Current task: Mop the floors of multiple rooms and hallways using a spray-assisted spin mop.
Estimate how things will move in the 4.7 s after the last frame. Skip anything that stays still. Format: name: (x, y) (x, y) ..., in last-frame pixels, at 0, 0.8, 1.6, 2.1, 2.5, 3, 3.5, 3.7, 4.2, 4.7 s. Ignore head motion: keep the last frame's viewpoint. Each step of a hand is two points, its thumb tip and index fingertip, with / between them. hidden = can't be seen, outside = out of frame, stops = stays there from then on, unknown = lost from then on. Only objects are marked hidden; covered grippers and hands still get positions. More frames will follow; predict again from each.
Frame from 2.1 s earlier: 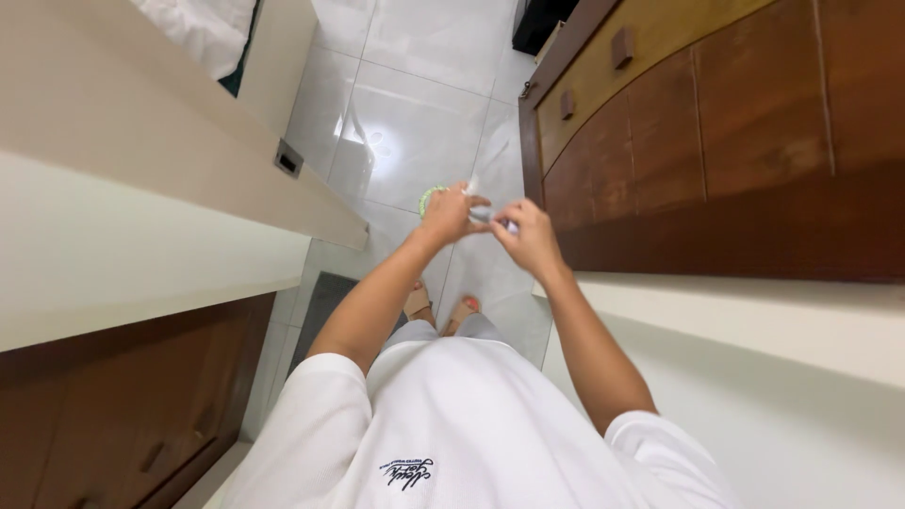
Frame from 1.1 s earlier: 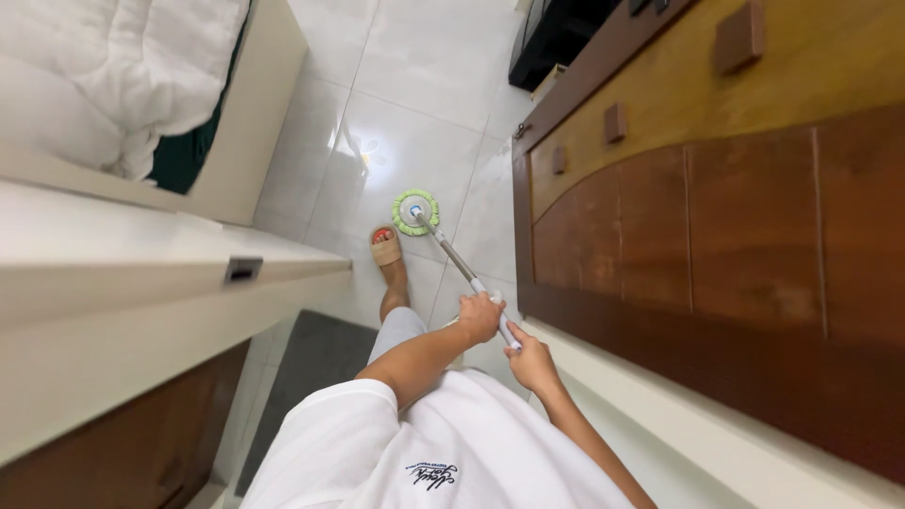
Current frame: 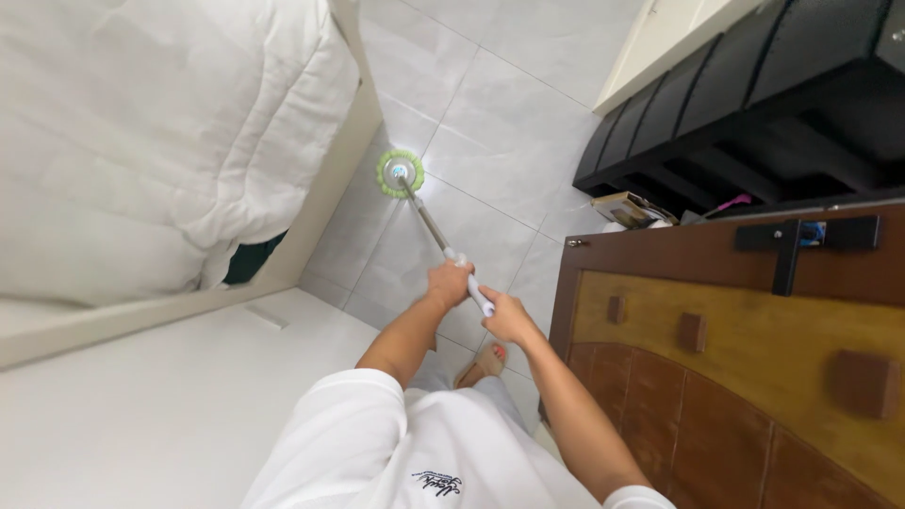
spin mop with round green head: (434, 232) (423, 293) (611, 247) (545, 210) (507, 139) (633, 154) (621, 150) (623, 152) (625, 161) (606, 211)
brown wooden door with black handle: (728, 353) (728, 353) (728, 353) (728, 353) (728, 353) (728, 353) (797, 372) (777, 383) (709, 462) (436, 453)
left hand: (470, 283)/(470, 273) (477, 308)/(464, 290) (588, 317)/(597, 301) (545, 278)/(543, 263) (528, 205)/(522, 187) (618, 226)/(624, 214) (590, 188)/(602, 192) (597, 180)/(607, 184) (615, 187)/(626, 192) (572, 221)/(592, 233)
right hand: (487, 317)/(481, 281) (488, 311)/(499, 327) (617, 321)/(600, 332) (561, 284)/(551, 296) (538, 204)/(538, 222) (658, 218)/(647, 238) (722, 197)/(732, 208) (702, 216)/(708, 228) (613, 226)/(619, 235) (620, 180)/(660, 212)

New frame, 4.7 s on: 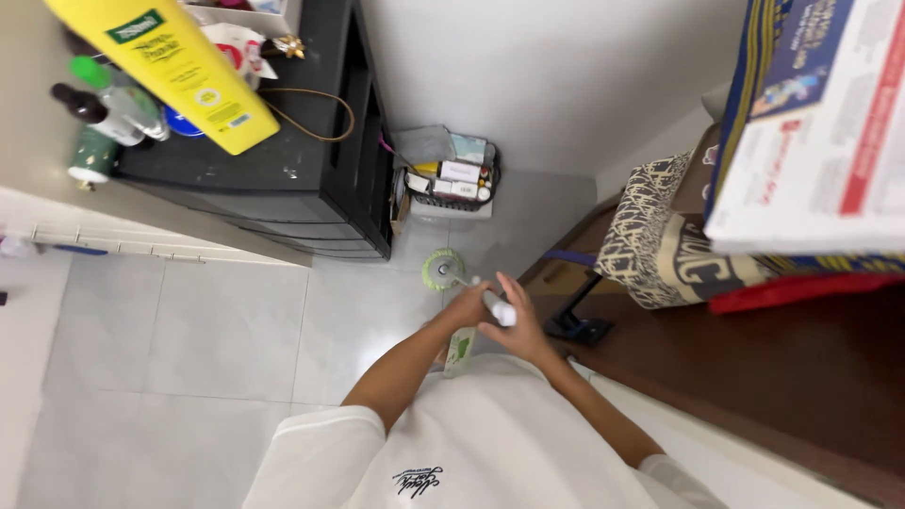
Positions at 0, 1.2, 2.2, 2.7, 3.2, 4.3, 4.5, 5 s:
spin mop with round green head: (471, 286) (489, 260) (548, 252) (539, 225) (530, 199) (580, 195) (560, 193) (547, 207)
left hand: (495, 316)/(495, 290) (500, 307)/(499, 290) (538, 308)/(546, 304) (515, 276)/(530, 271) (493, 244)/(510, 240) (547, 226)/(554, 229) (522, 229)/(536, 230) (515, 252)/(529, 253)
right hand: (482, 326)/(494, 280) (536, 315)/(542, 319) (549, 336)/(553, 346) (523, 291)/(521, 304) (500, 250)/(514, 245) (548, 229)/(552, 235) (526, 234)/(532, 241) (525, 259)/(532, 264)

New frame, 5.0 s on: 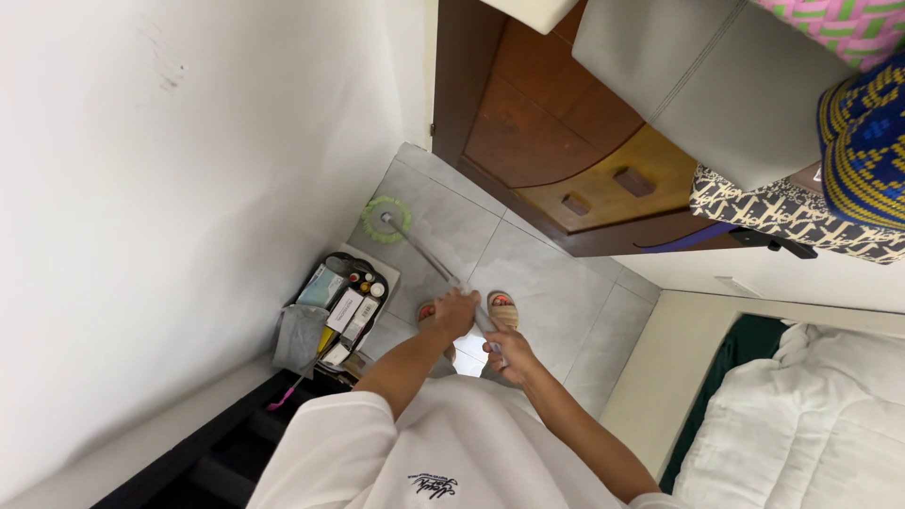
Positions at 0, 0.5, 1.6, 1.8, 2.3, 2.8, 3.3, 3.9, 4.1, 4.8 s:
spin mop with round green head: (437, 266) (455, 223) (605, 363) (588, 360) (516, 273) (538, 331) (520, 361) (634, 317) (614, 344) (562, 419)
left hand: (467, 315)/(474, 301) (476, 266)/(480, 257) (605, 415)/(609, 405) (586, 411)/(592, 402) (535, 314)/(537, 304) (599, 364)/(581, 343) (563, 346)/(551, 337) (670, 350)/(666, 331) (658, 371)/(649, 353) (620, 414)/(602, 400)
right hand: (487, 334)/(490, 315) (487, 277)/(487, 266) (623, 456)/(637, 440) (612, 473)/(615, 442) (566, 355)/(562, 326) (646, 387)/(619, 358) (614, 372)/(593, 357) (726, 393)/(713, 361) (721, 413)/(700, 381) (670, 441)/(653, 398)

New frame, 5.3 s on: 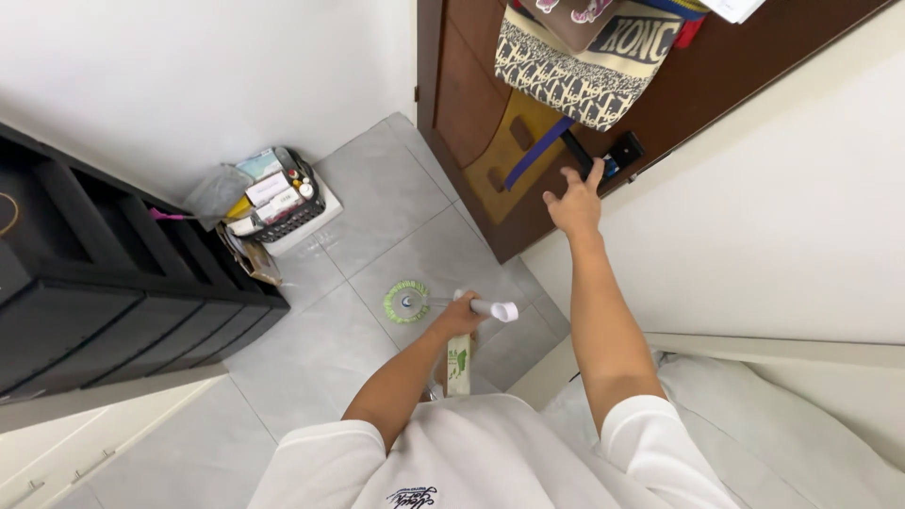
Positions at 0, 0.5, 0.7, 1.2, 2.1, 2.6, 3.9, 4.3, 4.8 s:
spin mop with round green head: (447, 303) (399, 316) (380, 326) (356, 327) (328, 265) (340, 242) (398, 193) (415, 217) (432, 333)
brown wooden door with black handle: (580, 113) (562, 123) (526, 128) (372, 110) (265, 29) stops
left hand: (490, 314)/(480, 302) (411, 325)/(416, 309) (394, 333)/(395, 316) (371, 316)/(361, 306) (356, 233)/(344, 232) (377, 184)/(363, 199) (412, 136)/(397, 151) (422, 175)/(416, 177) (426, 289)/(414, 302)
right hand: (547, 193)/(569, 166) (495, 216)/(509, 209) (444, 253)/(451, 216) (388, 256)/(367, 244) (341, 251)/(326, 254) (376, 150)/(357, 165) (402, 126)/(416, 117) (428, 145)/(438, 134) (429, 276)/(432, 258)

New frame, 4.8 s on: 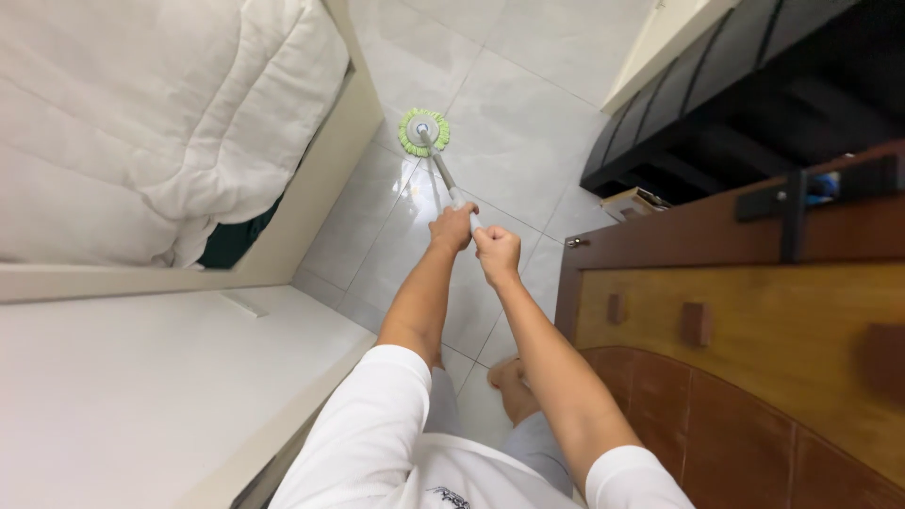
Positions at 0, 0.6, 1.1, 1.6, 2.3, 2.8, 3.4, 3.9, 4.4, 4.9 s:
spin mop with round green head: (445, 177) (386, 277) (379, 325) (458, 352) (503, 331) (575, 394) (440, 364) (540, 474) outside (395, 492)
left hand: (469, 227)/(474, 210) (439, 313)/(430, 292) (444, 337)/(424, 325) (538, 392)/(524, 367) (553, 389)/(551, 372) (580, 479)/(589, 463) (475, 423)/(477, 402) outside outside outside
right hand: (477, 228)/(483, 248) (441, 323)/(455, 339) (443, 356)/(455, 363) (551, 396)/(571, 411) (569, 417)/(576, 434) outside (488, 452)/(495, 473) outside outside outside

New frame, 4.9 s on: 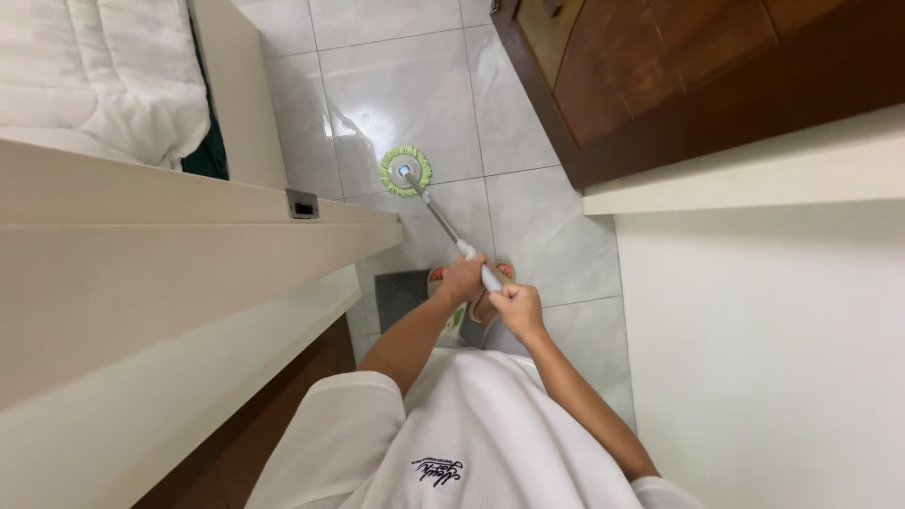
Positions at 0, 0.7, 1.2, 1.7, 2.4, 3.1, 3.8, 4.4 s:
spin mop with round green head: (448, 229) (476, 293) (517, 310) (528, 242) (528, 143) (596, 264) (565, 324) (483, 331)
left hand: (489, 276)/(487, 260) (519, 334)/(511, 324) (529, 361)/(536, 351) (537, 298)/(546, 286) (526, 205)/(534, 195) (582, 330)/(591, 322) (572, 369)/(576, 356) (516, 376)/(517, 357)
right hand: (494, 290)/(503, 306) (518, 366)/(532, 383) (545, 408)/(556, 423) (551, 323)/(554, 336) (535, 219)/(538, 236) (604, 349)/(595, 366) (604, 403)/(610, 389) (527, 405)/(524, 392)

